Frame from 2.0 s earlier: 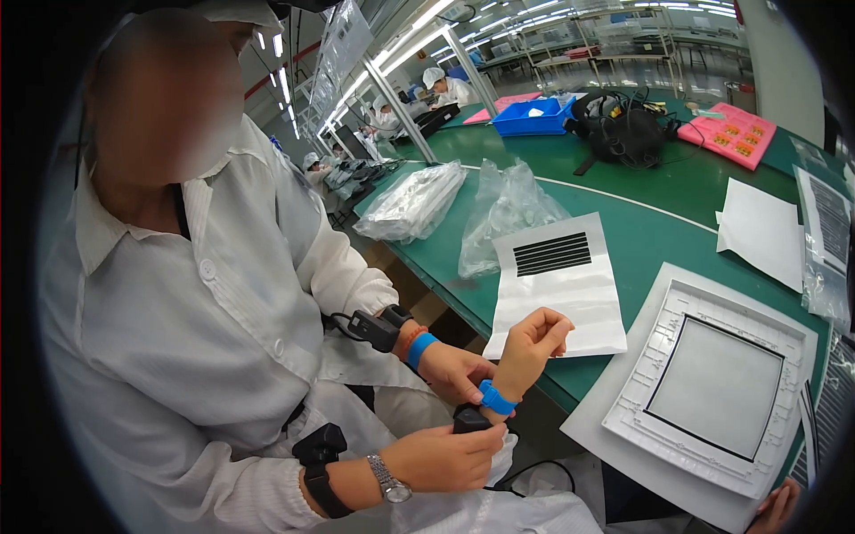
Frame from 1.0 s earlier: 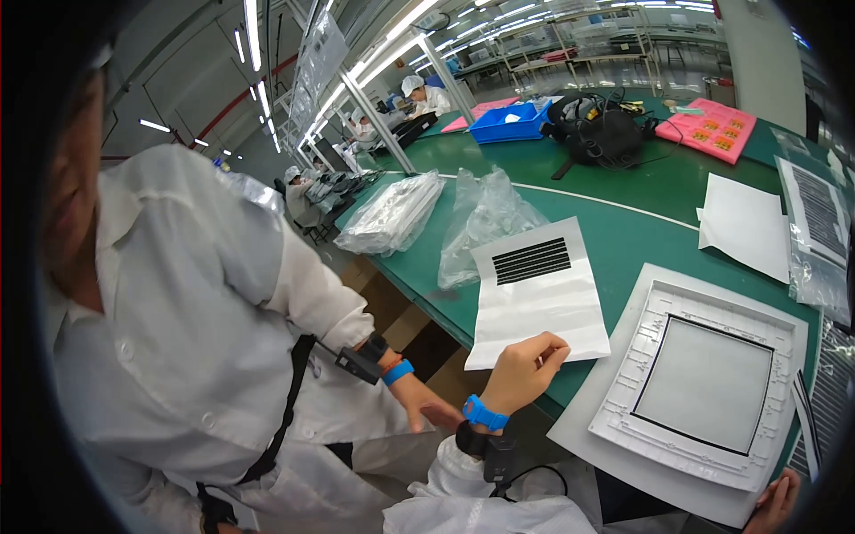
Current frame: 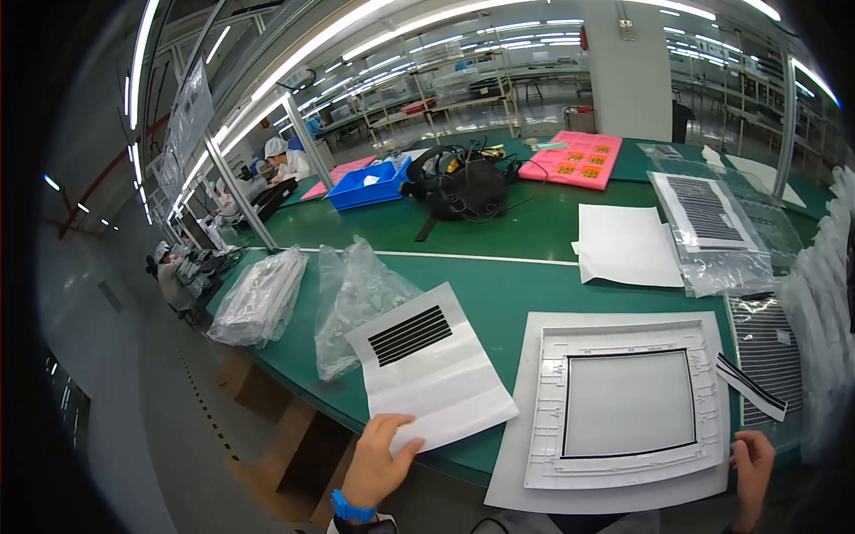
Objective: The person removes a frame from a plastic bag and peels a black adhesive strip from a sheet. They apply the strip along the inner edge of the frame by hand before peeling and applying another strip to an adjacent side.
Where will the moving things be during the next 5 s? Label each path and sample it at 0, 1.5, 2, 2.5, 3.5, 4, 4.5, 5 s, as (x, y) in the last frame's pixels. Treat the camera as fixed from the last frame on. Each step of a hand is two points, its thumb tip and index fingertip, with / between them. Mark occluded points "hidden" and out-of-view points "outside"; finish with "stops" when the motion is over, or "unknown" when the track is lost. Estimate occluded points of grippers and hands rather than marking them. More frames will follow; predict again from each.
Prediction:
white plastic frame with black-lined opening: (628, 403) hidden (555, 453) (499, 426) (435, 446) (448, 455) (442, 422) (505, 369)
white backing sheet with short black strips: (430, 370) (537, 283) stops
clear plastic bag: (355, 300) (355, 300) (363, 340) (348, 369) (340, 427) (333, 414) (441, 442) (507, 381)
left hand: (417, 444)/(407, 421) (383, 364)/(380, 350) (338, 334)/(343, 304) (341, 434)/(360, 381) (406, 520)/(405, 489) (435, 372)/(435, 365) (517, 500)/(528, 471) (468, 526)/(477, 519)

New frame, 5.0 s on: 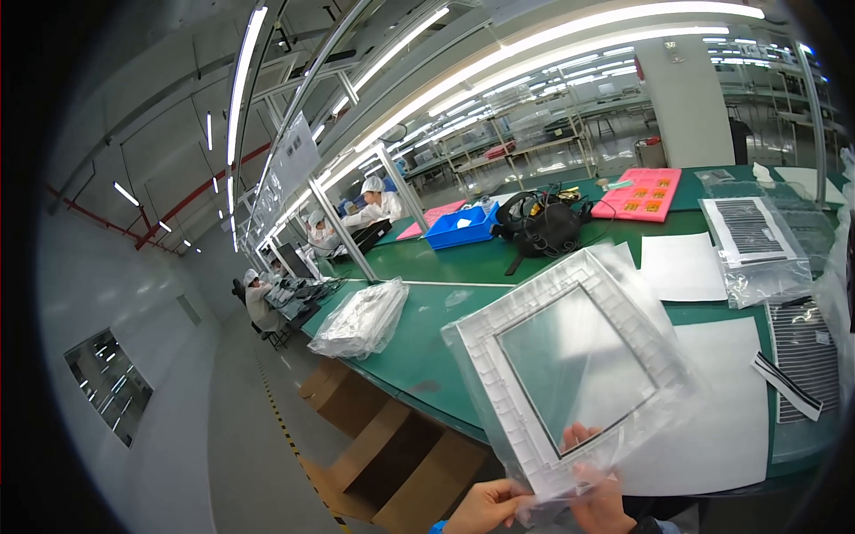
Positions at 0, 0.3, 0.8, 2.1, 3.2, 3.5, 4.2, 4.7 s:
white plastic frame with black-lined opening: (574, 370) (566, 377) (537, 405) (694, 378) (677, 378) (682, 377) (686, 381) (689, 381)
clear plastic bag: (574, 374) (569, 378) (538, 407) (683, 379) (666, 378) (680, 384) stops
short stack of bagged white frames: (359, 319) (359, 319) (359, 319) (361, 322) (384, 333) (427, 345) (461, 353) (458, 348)
left hand: (528, 500)/(537, 497) (507, 456)/(536, 445) (458, 438)/(484, 444) (371, 363)/(365, 365) (397, 388)/(394, 390) (435, 415)/(432, 420) (460, 413)/(459, 393) (458, 433)/(453, 410)
right hand: (576, 466)/(584, 428) (567, 483)/(573, 440) (674, 454)/(691, 413) (629, 482)/(637, 464) (677, 460)/(686, 436) (745, 481)/(752, 448) (738, 486)/(746, 460) (736, 490)/(748, 459)

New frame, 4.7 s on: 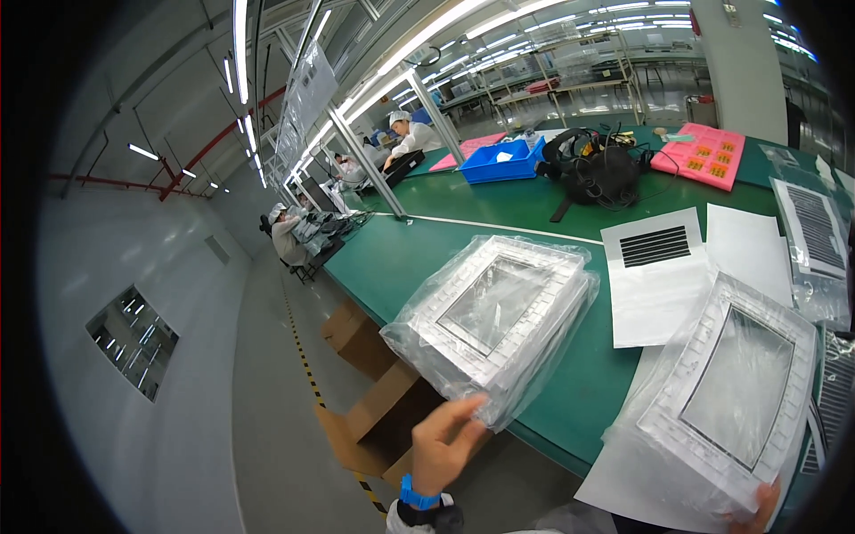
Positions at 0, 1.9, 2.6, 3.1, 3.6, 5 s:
white plastic frame with black-lined opening: (735, 390) (493, 305) (493, 305) (514, 299) (595, 290) (595, 290)
clear plastic bag: (728, 396) (501, 310) (501, 310) (524, 302) (622, 294) (622, 294)
short stack of bagged white frames: (492, 320) (497, 331) (497, 331) (524, 320) (661, 309) (661, 309)
left hand: (481, 424)/(479, 395) (460, 372)/(469, 376) (589, 381)/(570, 353) (554, 353)/(539, 331) (545, 343)/(532, 318) unknown
right hand: (739, 515)/(759, 486) (750, 481)/(743, 473) (752, 485)/(744, 485) (751, 488)/(741, 489) (740, 491)/(734, 485) unknown

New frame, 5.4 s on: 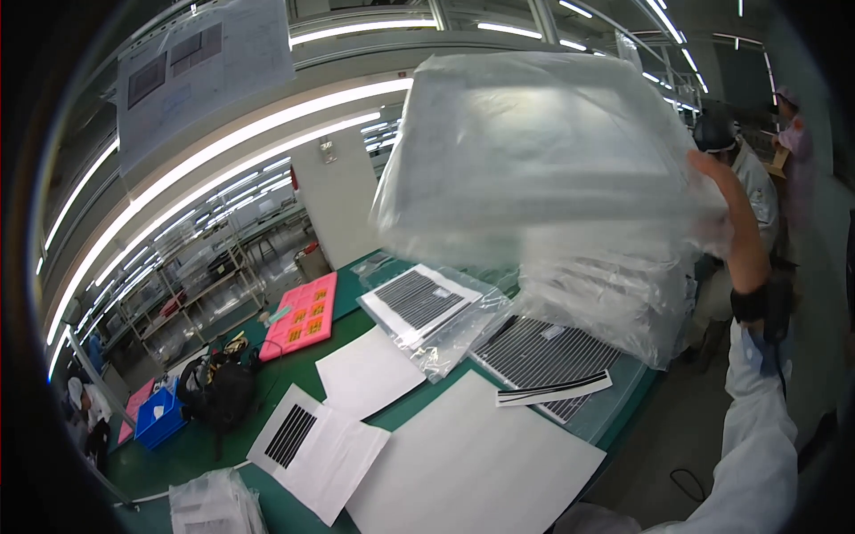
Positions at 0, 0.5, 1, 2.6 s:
plain white plastic frame: (541, 154) (431, 505) (430, 510) (519, 439)
clear plastic bag: (541, 160) (435, 504) (440, 508) (284, 444)
left hand: outside outside outside (271, 462)/(253, 452)
right hand: (691, 214)/(694, 163) (536, 463)/(531, 467) (544, 455)/(537, 461) (652, 398)/(619, 406)

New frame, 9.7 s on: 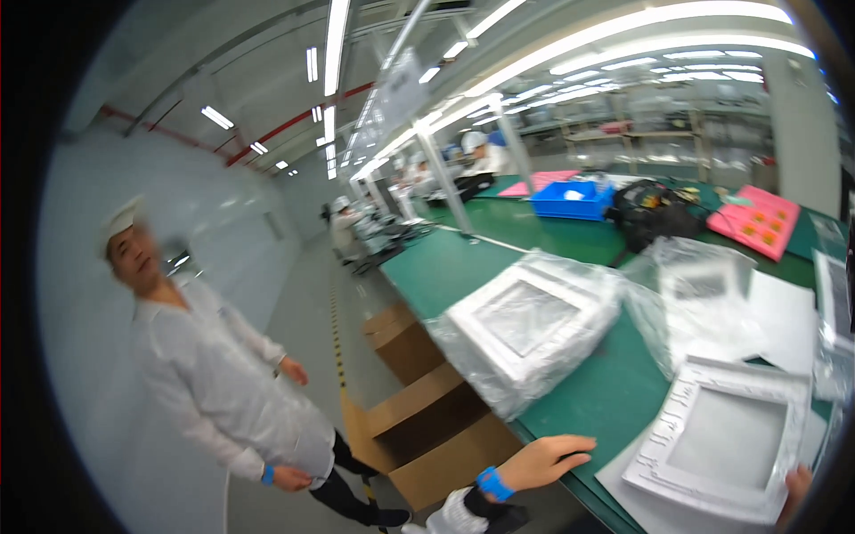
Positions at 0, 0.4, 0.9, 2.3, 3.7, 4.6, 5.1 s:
plain white plastic frame: hidden (746, 430) (728, 428) (739, 463) (732, 468) (749, 469) (749, 469)
left hand: (586, 460)/(593, 445) outside (639, 455)/(663, 430) outside/(627, 475) (617, 504)/(641, 464) outside (678, 527)/(699, 529)

